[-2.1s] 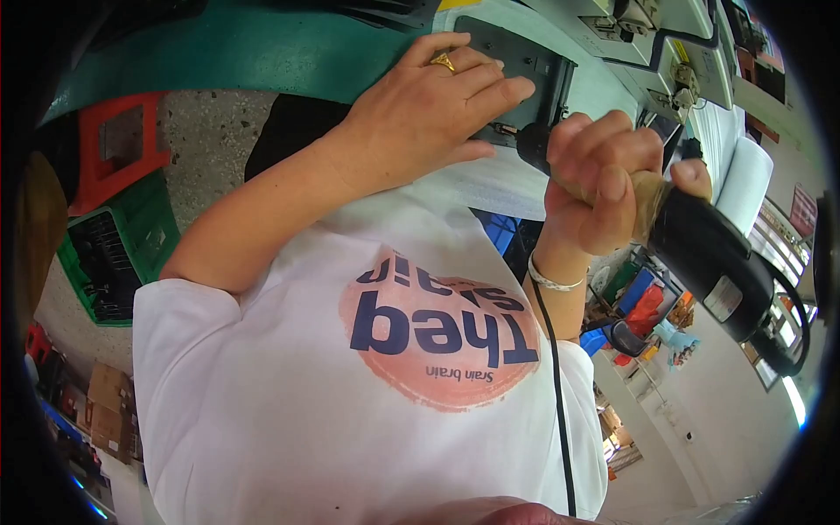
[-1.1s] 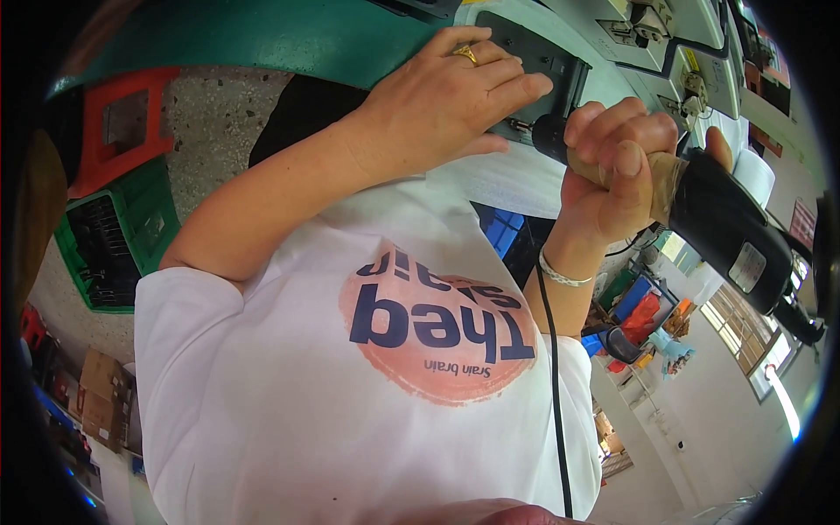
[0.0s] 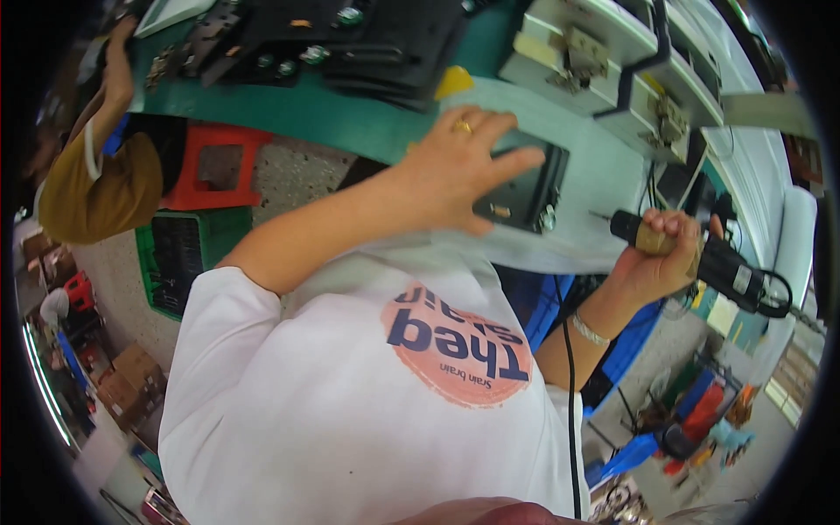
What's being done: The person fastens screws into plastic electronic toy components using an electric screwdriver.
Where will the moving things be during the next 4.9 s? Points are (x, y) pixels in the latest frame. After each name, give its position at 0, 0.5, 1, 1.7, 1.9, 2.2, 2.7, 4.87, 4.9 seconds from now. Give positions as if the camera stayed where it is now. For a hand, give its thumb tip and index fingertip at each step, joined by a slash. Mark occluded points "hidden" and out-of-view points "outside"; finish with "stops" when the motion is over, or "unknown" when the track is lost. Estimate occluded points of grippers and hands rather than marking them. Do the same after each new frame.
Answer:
black electric screwdriver with taped grip: (696, 257) (692, 219) (695, 265) stops
black plastic toy plate with roller: (512, 177) (246, 1) (171, 39) (181, 63) (186, 58) (194, 48) (322, 3) (408, 32) (408, 32)
black plastic toy plate with roller: (328, 20) (328, 20) (328, 20) (333, 8) (331, 7) (332, 9) outside (524, 130) (520, 144)
left hand: (484, 218)/(538, 156) (258, 50)/outside (204, 67)/(170, 29) (219, 101)/(172, 59) (223, 96)/(173, 52) (234, 90)/(178, 47) (337, 60)/outside (469, 216)/(485, 101) (478, 230)/(515, 129)
right hand: (689, 227)/(712, 215) (668, 229)/(708, 210) (482, 124)/(485, 81) (368, 38)/(366, 12) (368, 33)/(366, 8) (370, 34)/(368, 8) (586, 23)/outside (580, 222)/(595, 187) (576, 230)/(588, 195)

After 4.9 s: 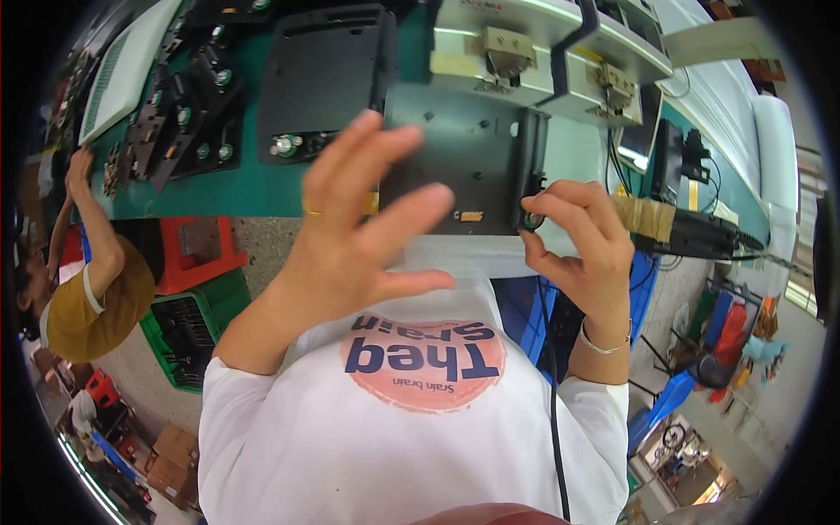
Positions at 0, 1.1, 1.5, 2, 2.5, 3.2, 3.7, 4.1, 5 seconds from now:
black electric screwdriver with taped grip: (669, 226) (703, 221) (690, 91) (673, 45) (675, 62) (691, 106) (679, 57) (656, 48) (562, 60)
left hand: (440, 264)/(436, 177) (472, 224)/(486, 158) (478, 225)/(487, 161) (477, 228)/(487, 163) (479, 229)/(488, 163) (480, 228)/(489, 162) (481, 225)/(488, 162) stops
right hand: (539, 230)/(540, 198) (672, 211)/(697, 161) (694, 102)/(697, 5) outside (686, 72)/outside (756, 153)/(693, 57) (695, 41)/outside (643, 16)/outside outside

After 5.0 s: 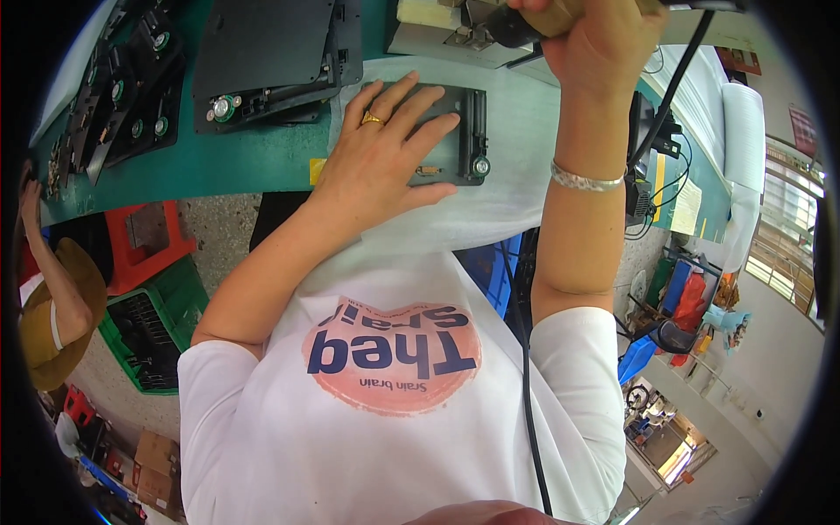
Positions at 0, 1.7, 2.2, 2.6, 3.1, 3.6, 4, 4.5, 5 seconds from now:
black electric screwdriver with taped grip: (564, 13) (622, 168) (694, 84) (672, 41) (501, 12) (686, 51) (673, 27) (583, 3) (647, 194)
left hand: (441, 188)/(451, 124) (450, 192)/(480, 179) (450, 204)/(478, 183) (451, 207)/(478, 182) (445, 206)/(473, 177) (442, 198)/(469, 169) (444, 202)/(469, 173) (445, 204)/(468, 176) (443, 197)/(471, 171)
right hand: outside (558, 143)/(624, 115) (693, 64)/(675, 31) (652, 10)/(618, 5) unknown

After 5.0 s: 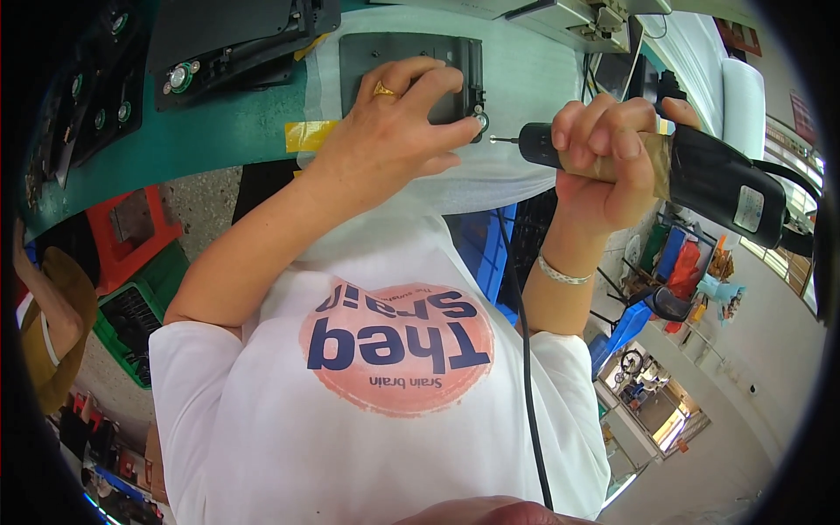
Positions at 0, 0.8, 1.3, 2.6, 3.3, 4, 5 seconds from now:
black electric screwdriver with taped grip: (669, 163) (653, 163) (653, 168) (739, 113) (731, 87) (727, 55) (619, 118)
left hand: (438, 160)/(469, 131) (439, 162)/(468, 131) (440, 163)/(471, 133) (424, 170)/(458, 136) (422, 168)/(455, 136) (427, 166)/(456, 106) (391, 159)/(415, 135)
right hand: (630, 132)/(681, 87) (590, 124)/(662, 81) (592, 121)/(665, 112) (723, 62)/(755, 74) (704, 28)/(737, 32) unknown

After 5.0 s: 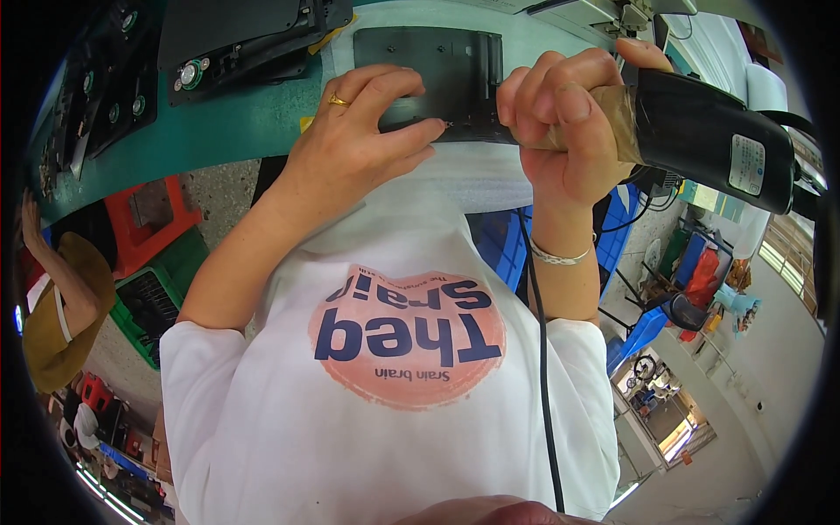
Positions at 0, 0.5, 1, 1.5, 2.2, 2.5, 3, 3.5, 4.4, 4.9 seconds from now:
black electric screwdriver with taped grip: (643, 121) (627, 117) (629, 119) (587, 81) (743, 160) (770, 123) (760, 113) (760, 109) (693, 152) (611, 131)
right hand: (577, 98)/(631, 27) (535, 90)/(605, 10) (551, 88)/(613, 45) (465, 25)/outside (713, 104)/(755, 94) unknown

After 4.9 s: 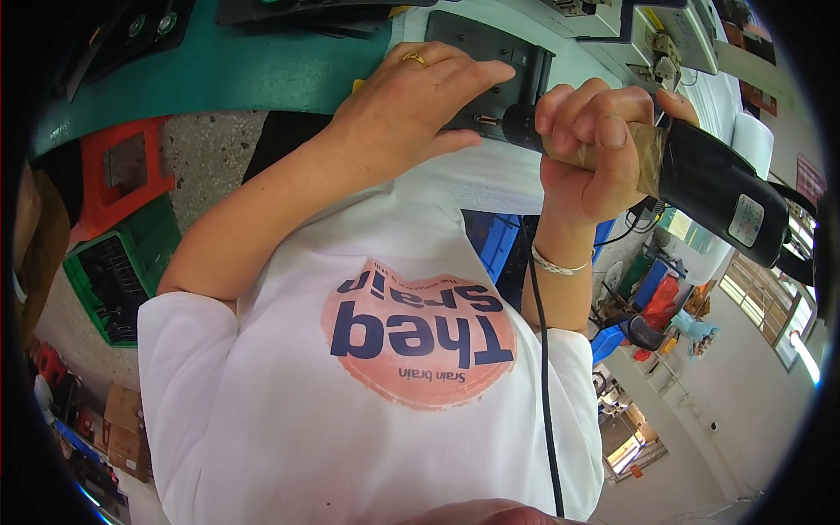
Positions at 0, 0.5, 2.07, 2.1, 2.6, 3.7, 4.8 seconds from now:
black electric screwdriver with taped grip: (663, 160) (645, 155) (641, 165) (645, 164) (694, 186) (667, 159) (670, 168)
black plastic toy plate with roller: (486, 72) (488, 70) (487, 65) (488, 66) (486, 76) outside outside
left hand: (466, 133)/(511, 74) (467, 136)/(514, 73) (472, 134)/(518, 76) (471, 131)/(517, 74) (464, 116)/(519, 51) unknown
right hand: (609, 118)/(676, 84) (576, 112)/(665, 77) (577, 104)/(671, 97) (583, 103)/(672, 97) (683, 148)/(675, 134) (654, 128)/(679, 121) (657, 137)/(683, 130)

